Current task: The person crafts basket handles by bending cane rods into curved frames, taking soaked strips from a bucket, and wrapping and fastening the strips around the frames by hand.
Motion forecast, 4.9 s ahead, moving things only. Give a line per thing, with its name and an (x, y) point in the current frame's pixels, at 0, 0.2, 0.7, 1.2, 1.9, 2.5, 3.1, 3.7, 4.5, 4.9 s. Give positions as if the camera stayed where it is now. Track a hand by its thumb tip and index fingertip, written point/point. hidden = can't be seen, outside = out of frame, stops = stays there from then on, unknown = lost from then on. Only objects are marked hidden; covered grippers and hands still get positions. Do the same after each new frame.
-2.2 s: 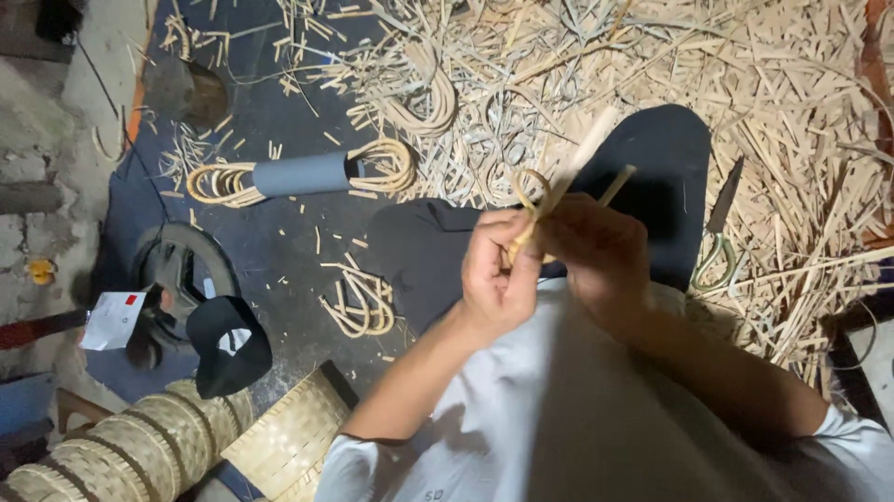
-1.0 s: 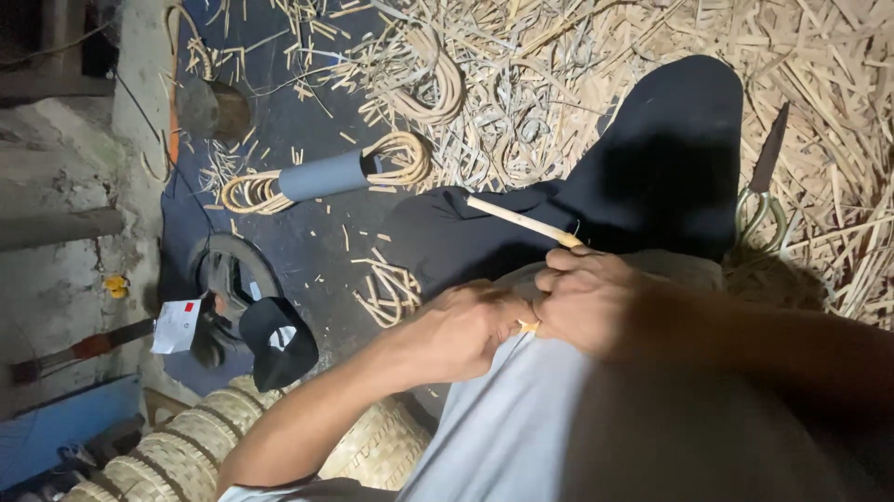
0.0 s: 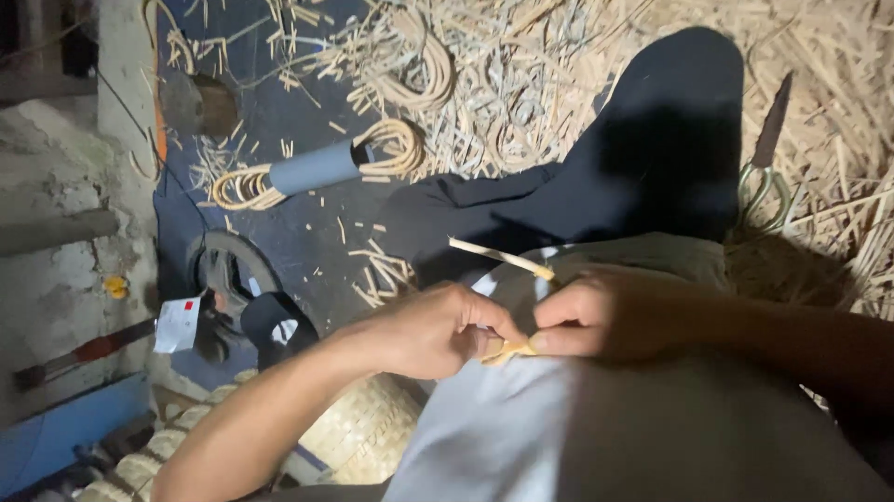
strip-wrapped U-shaped cane handle: (542, 300) (558, 308) (514, 316) (531, 328) (535, 330) (530, 229) (532, 220) (528, 220) (549, 257) (524, 200)
left hand: (488, 344)/(520, 345) (475, 347)/(519, 349) (466, 334)/(504, 336) (485, 351)/(505, 337) (510, 349)/(513, 335) (521, 256)/(494, 218) (523, 240)/(510, 215) (498, 176)/(513, 200) (541, 247)/(544, 232) (472, 208)/(470, 184)
right hand: (545, 347)/(581, 341) (576, 338)/(598, 335) (527, 341)/(528, 335) (547, 330)/(559, 328) (541, 338)/(561, 338) (535, 268)/(530, 246) (530, 257)/(542, 241) (531, 255)/(538, 249) (557, 257)/(580, 263) (817, 186)/(835, 200)

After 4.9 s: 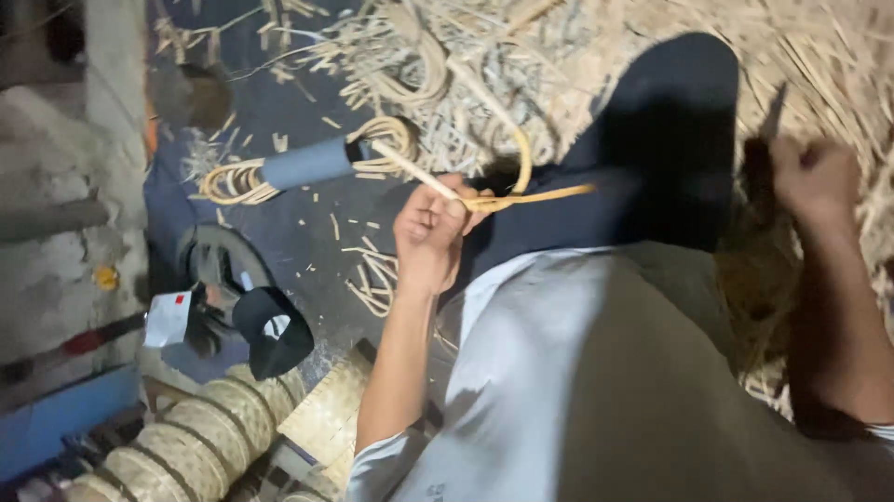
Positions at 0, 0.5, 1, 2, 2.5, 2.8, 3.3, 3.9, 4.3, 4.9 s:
strip-wrapped U-shaped cane handle: (510, 195) (474, 166) (449, 134) (391, 208) hidden hidden hidden hidden hidden hidden
large scissors: (770, 128) (715, 172) (593, 230) (670, 159) (753, 164) (767, 183) stops
long soaked golden strip: hidden hidden hidden hidden hidden hidden hidden outside (738, 99) (628, 77)
left hand: (458, 204)/(456, 180) (434, 205)/(420, 187) (425, 189)/(406, 177) (367, 217)/(357, 208) (361, 240)/(367, 240) (377, 210)/(382, 209) (375, 190)/(379, 184) (564, 136)/(582, 125) (298, 108)/(310, 96) (273, 148)/(282, 131)
right hand: (787, 177)/(804, 191) (712, 200)/(738, 193) (654, 227)/(699, 156) (690, 167)/(741, 155) (735, 159)/(748, 176) outside outside (677, 158)/(681, 142) outside outside

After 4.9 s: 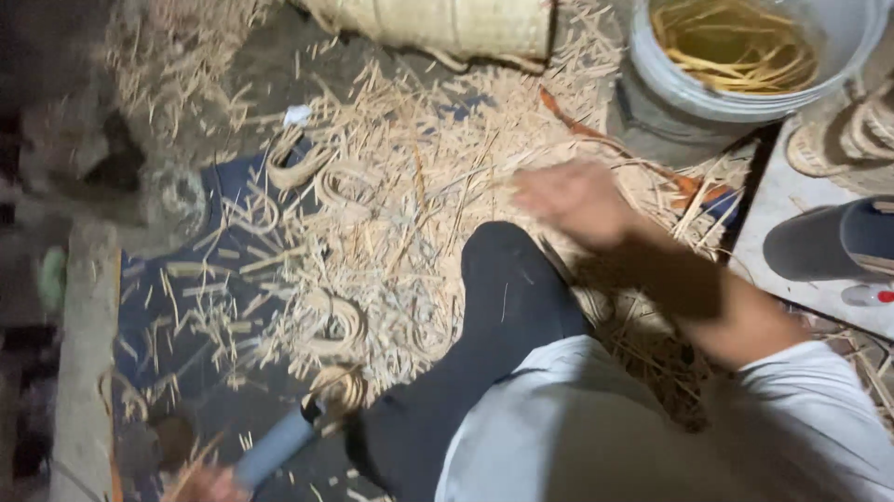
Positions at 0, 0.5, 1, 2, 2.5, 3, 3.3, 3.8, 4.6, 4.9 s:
long soaked golden strip: (416, 274) (371, 287) (363, 342) (421, 255) (480, 246) (548, 235) (448, 306) (426, 348) (426, 285) (482, 256)
bare U-shaped cane rod: hidden hidden hidden hidden hidden (382, 327) (369, 328) (379, 365) (376, 367) (404, 363)
left hand: (201, 443)/(206, 426) (404, 327)/(402, 311) (288, 360)/(284, 360) (440, 305)/(435, 302) (383, 319)/(380, 325) (373, 333)/(387, 328) (384, 342)/(378, 330) (360, 366)/(376, 344) (375, 352)/(375, 342) (371, 335)/(379, 331)
right hand: (517, 202)/(511, 183) (427, 325)/(431, 327) (469, 327)/(466, 328) (624, 154)/(612, 164) (672, 159)/(665, 164) (539, 225)/(537, 223) (452, 310)/(454, 305) (425, 343)/(423, 339) (429, 282)/(428, 282) (488, 255)/(496, 263)

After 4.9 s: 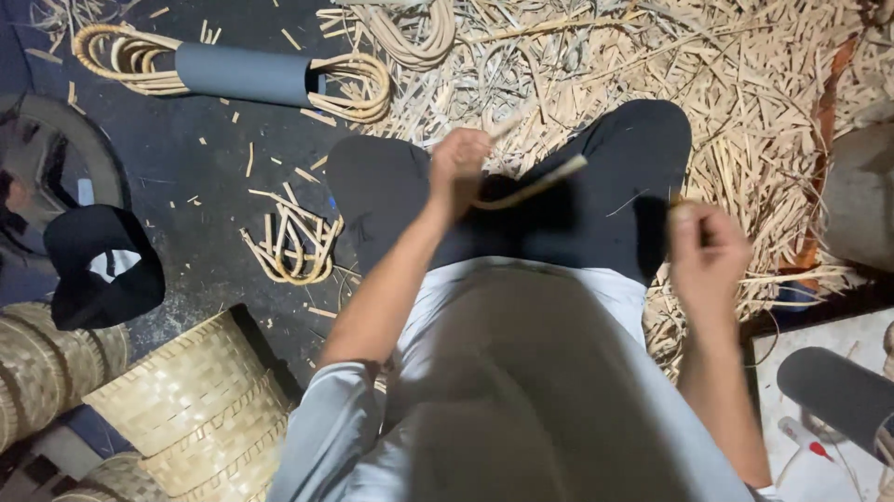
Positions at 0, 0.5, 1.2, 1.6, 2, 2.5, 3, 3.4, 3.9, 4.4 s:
long soaked golden strip: (676, 202) (609, 223) (615, 209) (612, 211) (618, 198) (628, 158) (633, 153) (631, 170) (629, 189) (676, 201)
tied bundle of bent cane rods: (416, 33) (416, 33) (415, 1) outside outside (622, 39) (607, 75) (610, 76) (621, 92) (619, 114)
left hand: (485, 139)/(488, 144) (493, 90)/(489, 80) (449, 67)/(445, 43) (454, 23)/outside (476, 53)/outside (573, 126)/(568, 43) (584, 140)/(599, 77) (600, 158)/(601, 89) (587, 169)/(585, 133) (582, 173)/(595, 146)
right hand: (685, 209)/(675, 221) (616, 229)/(617, 231) (619, 216)/(622, 223) (616, 218)/(618, 222) (619, 205)/(616, 203) (602, 158)/(649, 139) (634, 139)/(655, 113) (618, 160)/(673, 119) (624, 166)/(642, 168) (610, 182)/(628, 196)

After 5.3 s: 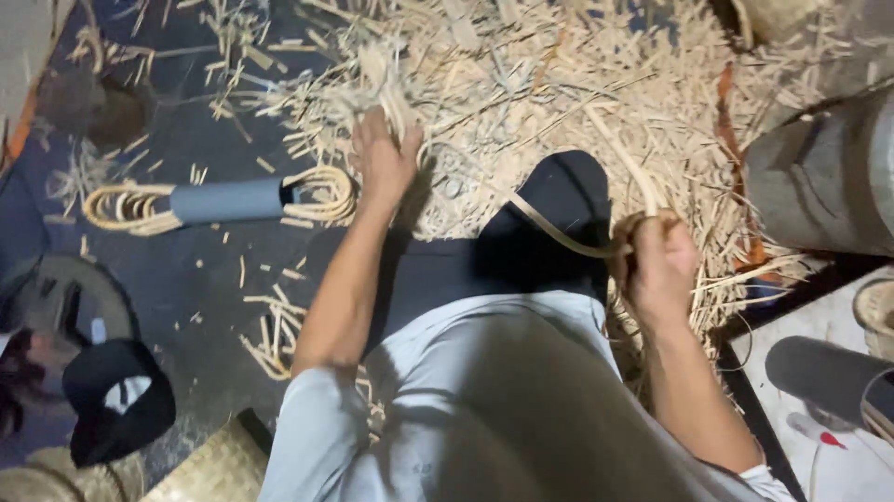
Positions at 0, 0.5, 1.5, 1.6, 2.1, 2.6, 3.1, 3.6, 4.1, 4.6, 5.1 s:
long soaked golden strip: (664, 218) (625, 230) (554, 253) (549, 253) (543, 256) (542, 258) (545, 259) (548, 262) (565, 272) (538, 248) (522, 270)
tied bundle of bent cane rods: (384, 95) (434, 115) stops
bare U-shaped cane rod: (622, 248) (518, 222) (540, 255) (539, 258) (536, 263) (532, 264) (537, 264) (532, 266) (525, 252) (530, 235) (535, 238)
left hand: (434, 129)/(425, 122) (518, 204)/(528, 185) (529, 258)/(533, 236) (530, 260)/(535, 238) (535, 266)/(538, 249) (535, 269)/(540, 248) (534, 269)/(540, 251) (526, 268)/(528, 256) (520, 249)/(518, 239) (520, 240)/(516, 231) (522, 242)/(521, 237)
right hand: (644, 221)/(633, 237) (590, 259)/(594, 242) (571, 262)/(561, 249) (570, 260)/(560, 248) (559, 265)/(545, 255) (555, 266)/(544, 258) (562, 269)/(546, 264) (560, 268)/(549, 262) (563, 275)/(555, 260) (546, 255)/(547, 244) (523, 284)/(515, 293)

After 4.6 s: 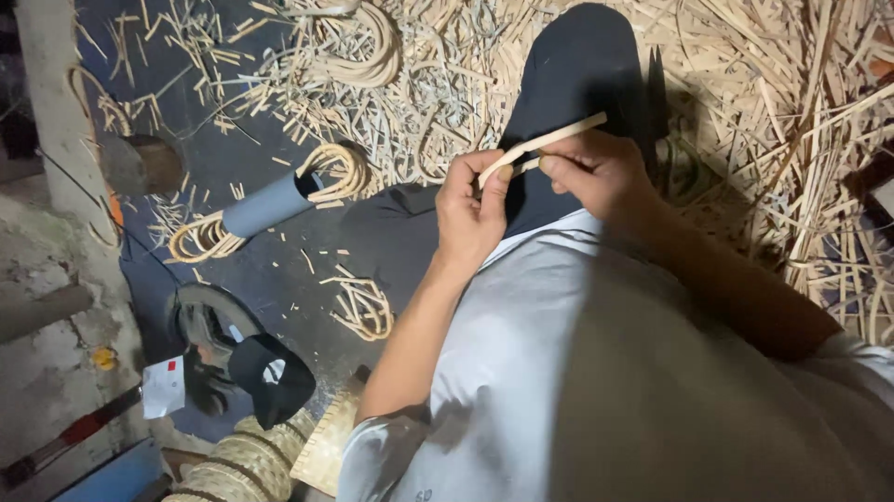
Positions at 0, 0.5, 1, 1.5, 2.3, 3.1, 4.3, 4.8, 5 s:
long soaked golden strip: (532, 165) (524, 198) (554, 169) (538, 175) (568, 160) (569, 172) (535, 206) stops
bare U-shaped cane rod: (514, 155) (521, 157) (510, 186) (521, 192) (535, 179) (520, 165) stops
left hand: (503, 169)/(497, 158) (507, 170)/(504, 163) (506, 198)/(495, 173) (527, 203)/(520, 168) (519, 191)/(517, 175) (503, 182)/(498, 167) (509, 178)/(508, 169) stops
right hand: (548, 166)/(543, 152) (535, 211)/(532, 223) (584, 193)/(570, 178) (567, 175)/(557, 165) (589, 162)/(575, 157) (590, 185)/(587, 173) (543, 212)/(536, 220) (543, 209)/(539, 218) (544, 209)/(537, 207)

